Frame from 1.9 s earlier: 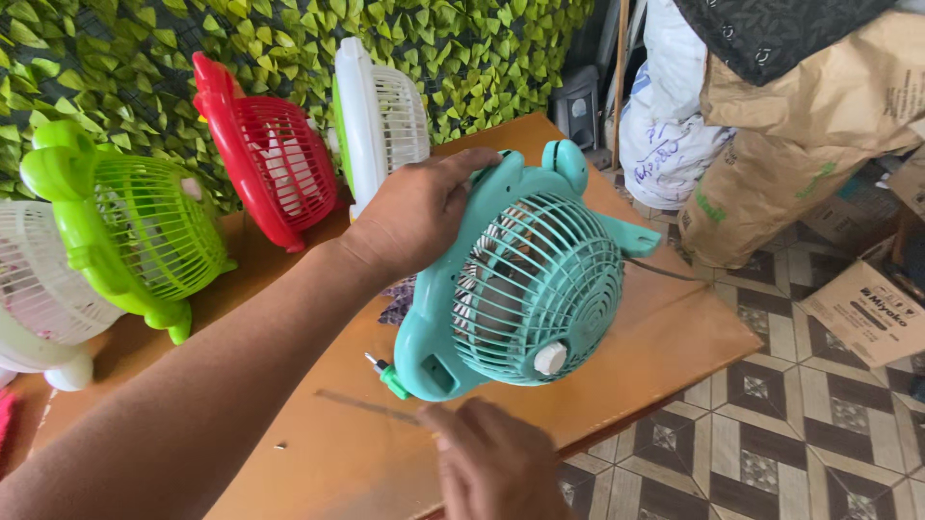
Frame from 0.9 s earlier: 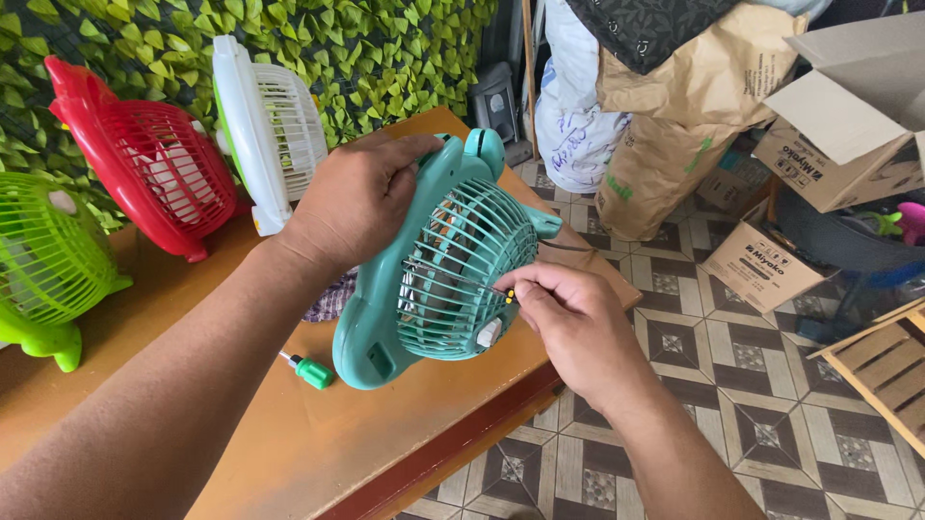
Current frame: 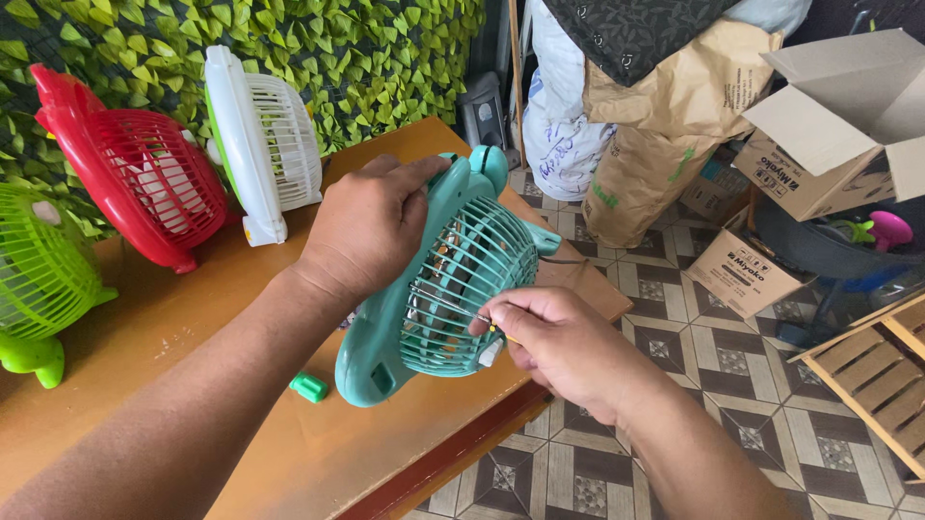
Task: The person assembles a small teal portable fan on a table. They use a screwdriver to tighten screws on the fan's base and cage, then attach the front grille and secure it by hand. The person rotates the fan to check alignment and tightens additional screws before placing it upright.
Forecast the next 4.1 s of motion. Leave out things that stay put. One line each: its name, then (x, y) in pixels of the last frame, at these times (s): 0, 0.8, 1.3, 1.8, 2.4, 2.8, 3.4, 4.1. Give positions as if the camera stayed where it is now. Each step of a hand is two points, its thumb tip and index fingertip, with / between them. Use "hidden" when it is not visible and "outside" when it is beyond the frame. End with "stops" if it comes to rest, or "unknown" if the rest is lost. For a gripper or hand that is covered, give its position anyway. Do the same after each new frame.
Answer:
teal portable fan: (441, 282) (447, 283) (462, 280) (469, 283) (483, 259) (500, 251) (485, 233) (447, 315)
long yellow-handled screwdriver: (474, 318) (469, 307) (485, 296) (512, 312) (544, 279) (539, 294) (544, 273) hidden
left hand: (416, 193)/(440, 163) (438, 191)/(463, 163) (465, 189)/(488, 168) (480, 188)/(500, 167) (527, 253)/(548, 225) (503, 286)/(521, 266) (440, 288)/(428, 225) (386, 356)/(404, 359)
right hand: (496, 314)/(480, 334) (482, 321)/(478, 318) (509, 305)/(487, 303) (516, 304)/(499, 299) (542, 282)/(557, 255) (555, 299)/(559, 252) (555, 269)/(553, 267) (326, 278)/(334, 272)

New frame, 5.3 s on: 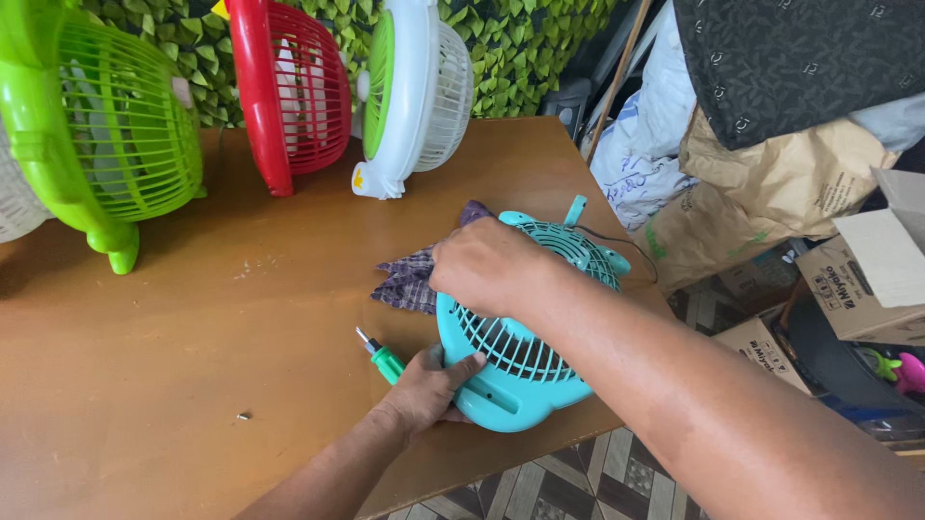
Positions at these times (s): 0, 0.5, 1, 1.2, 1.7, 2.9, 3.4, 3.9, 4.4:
long yellow-handled screwdriver: hidden hidden (472, 271) (462, 287) (472, 289) (484, 265) hidden hidden hidden
left hand: (485, 351)/(480, 360) (438, 280)/(441, 255) (462, 279)/(457, 259) (465, 290)/(459, 274) (469, 296)/(475, 281) (439, 322)/(434, 289) (463, 345)/(431, 298) (468, 347)/(440, 298) (469, 348)/(444, 307)
right hand: (471, 280)/(465, 284) (433, 261)/(420, 225) (461, 257)/(469, 254) (458, 269)/(471, 262) (468, 269)/(477, 269) (473, 262)/(486, 257) (455, 270)/(470, 263) (460, 281)/(467, 274) (452, 292)/(453, 293)

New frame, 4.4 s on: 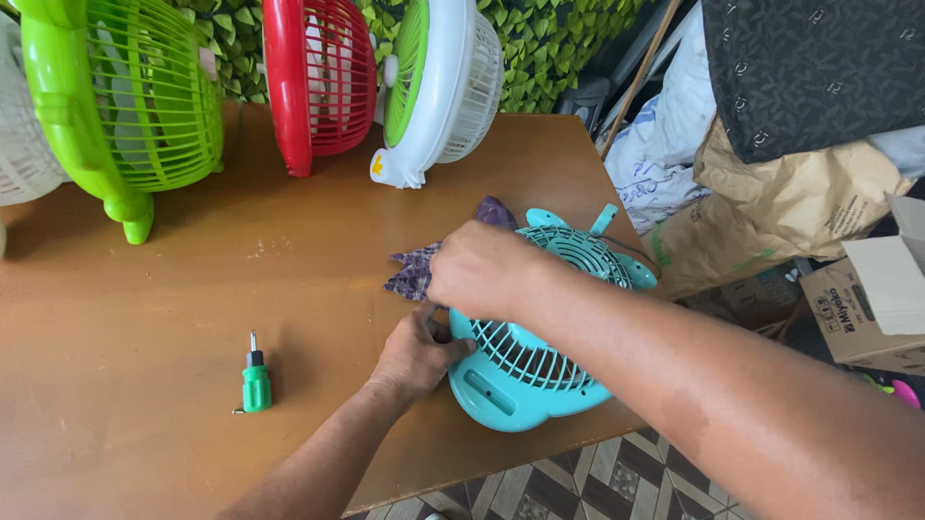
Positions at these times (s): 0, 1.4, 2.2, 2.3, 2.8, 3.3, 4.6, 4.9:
teal portable fan: (542, 321) (556, 318) (580, 314) (580, 314) (580, 314) (580, 314) (564, 319) (560, 324)
long yellow-handled screwdriver: hidden (355, 313) (385, 331) (384, 335) (369, 339) (377, 347) stops
stubby green screwdriver: (256, 377) (256, 377) (255, 359) (255, 357) (254, 346) (471, 263) (503, 260) hidden
left hand: (474, 349)/(451, 306) (457, 364)/(454, 341) (342, 329)/(345, 318) (352, 328)/(356, 310) (277, 355)/(261, 325) (444, 263)/(443, 256) (513, 339)/(463, 289) (509, 342)/(463, 289)
right hand: (463, 292)/(463, 292) (374, 331)/(377, 315) (401, 371)/(408, 325) (405, 354)/(403, 324) (387, 365)/(389, 337) (473, 272)/(478, 243) (488, 253)/(507, 248) (487, 276)/(487, 254)

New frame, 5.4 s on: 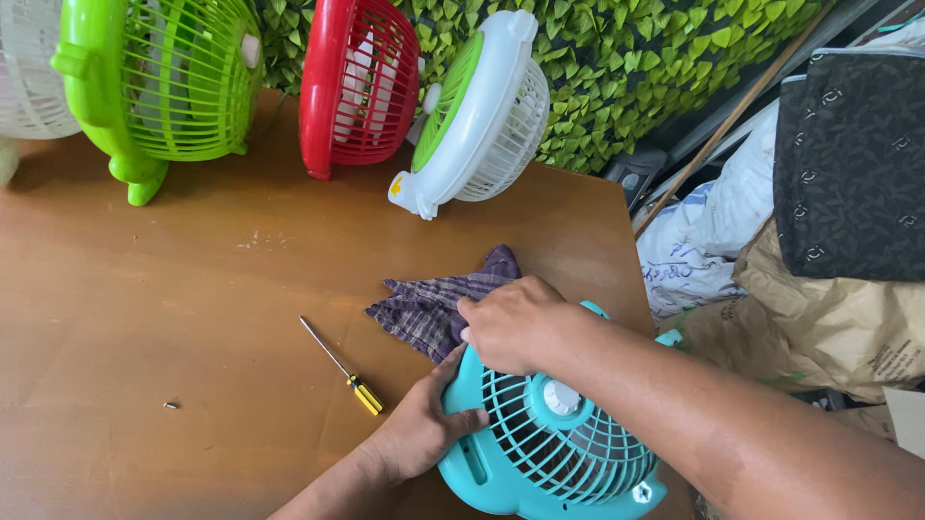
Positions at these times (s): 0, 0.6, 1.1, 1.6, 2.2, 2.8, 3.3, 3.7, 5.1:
right hand: (476, 340)/(466, 309) (483, 335)/(478, 317) (479, 334)/(477, 323) (497, 343)/(475, 333) (486, 337)/(485, 312) (499, 345)/(483, 329) (484, 342)/(476, 323) (489, 345)/(476, 331) (482, 335)/(483, 322)

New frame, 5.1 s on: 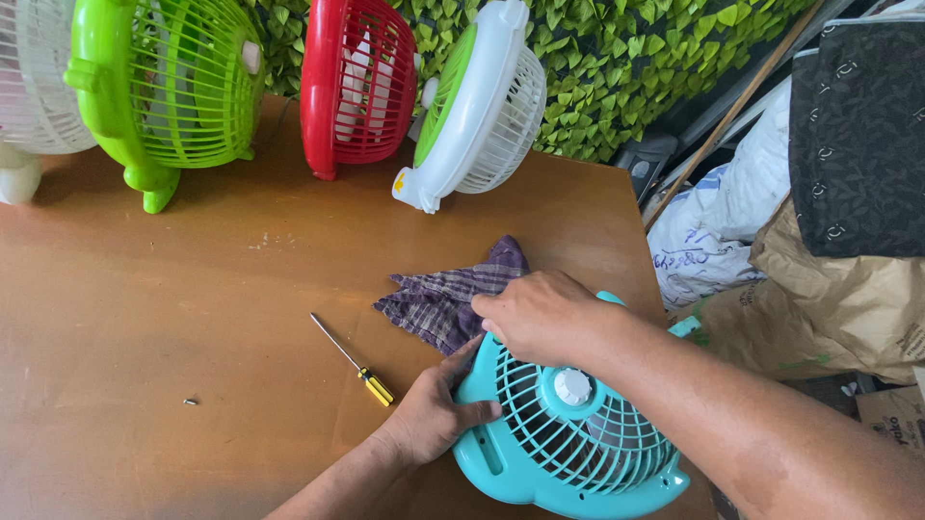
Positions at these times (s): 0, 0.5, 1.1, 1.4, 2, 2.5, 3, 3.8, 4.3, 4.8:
teal portable fan: (567, 407) (571, 412) (568, 408) (570, 414) (573, 415) (575, 398) (579, 374) (578, 382) (601, 421) (622, 442)
stubby green screwdriver: hidden hidden hidden hidden hidden (565, 263) (429, 342) (419, 386) stops
left hand: (503, 412)/(488, 335) (506, 417)/(493, 341) (501, 415)/(489, 350) (506, 416)/(492, 344) (505, 419)/(488, 335) (493, 371)/(496, 338) (447, 342)/(462, 346) (479, 301)/(494, 322) (560, 305)/(581, 324) (608, 323)/(614, 324)
right hand: (494, 331)/(495, 318) (519, 338)/(499, 328) (505, 343)/(488, 343) (505, 338)/(494, 321) (524, 362)/(516, 345) (615, 267)/(596, 258) (466, 346)/(477, 341) (509, 332)/(544, 302) (577, 329)/(589, 293) (631, 334)/(615, 285)

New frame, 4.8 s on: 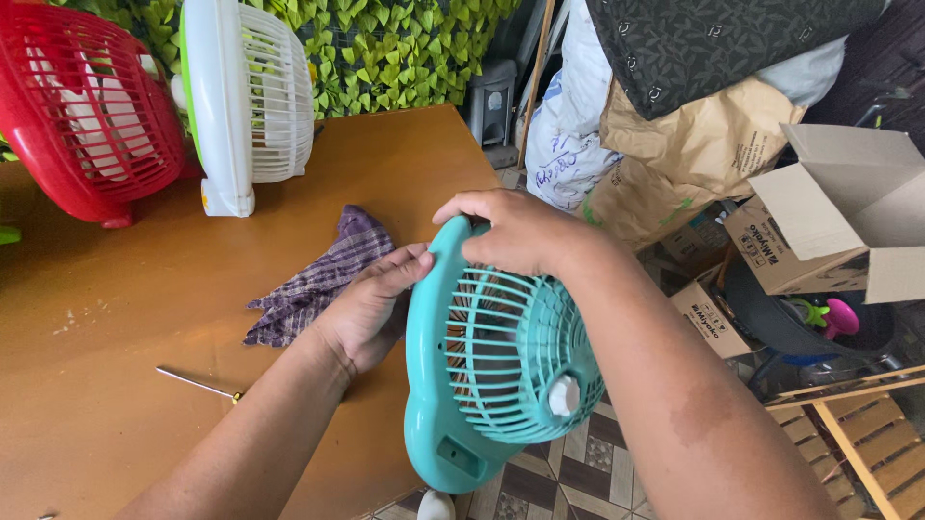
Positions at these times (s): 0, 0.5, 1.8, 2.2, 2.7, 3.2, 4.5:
teal portable fan: (494, 354) (514, 344) (552, 384) (544, 385) (545, 392) (545, 391) (452, 340)
left hand: (428, 255)/(450, 252) (478, 237)/(498, 241) (524, 280)/(540, 262) (504, 286)/(533, 269) (498, 290)/(540, 271) (485, 296)/(539, 271) (370, 292)/(378, 256)
right hand: (466, 255)/(441, 216) (499, 300)/(530, 236) (559, 342)/(585, 313) (550, 346)/(575, 315) (520, 361)/(576, 323) (515, 367)/(572, 324) (595, 270)/(590, 255)

